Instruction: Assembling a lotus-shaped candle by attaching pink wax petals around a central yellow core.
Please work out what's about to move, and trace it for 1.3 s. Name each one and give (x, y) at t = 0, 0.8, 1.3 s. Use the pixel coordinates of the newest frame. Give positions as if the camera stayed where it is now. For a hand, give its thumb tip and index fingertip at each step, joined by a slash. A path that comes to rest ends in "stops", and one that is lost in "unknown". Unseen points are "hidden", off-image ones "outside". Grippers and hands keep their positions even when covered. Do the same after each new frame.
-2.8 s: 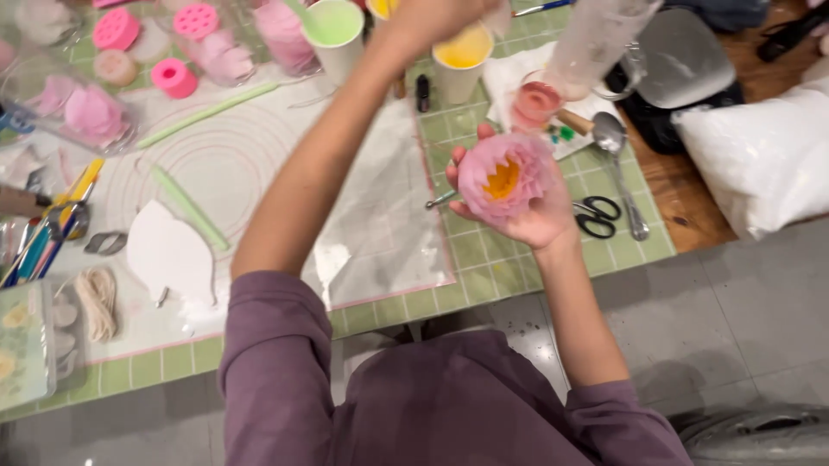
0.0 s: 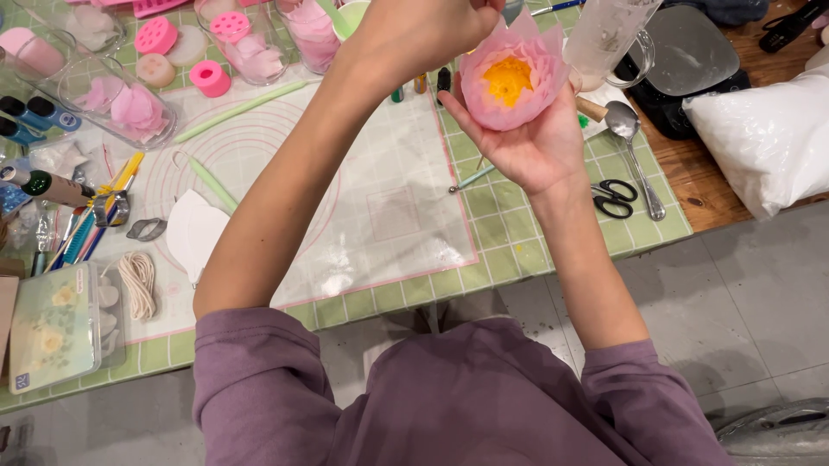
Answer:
left hand: (486, 4)/(488, 8) (506, 4)/(491, 16) (504, 15)/(496, 23)

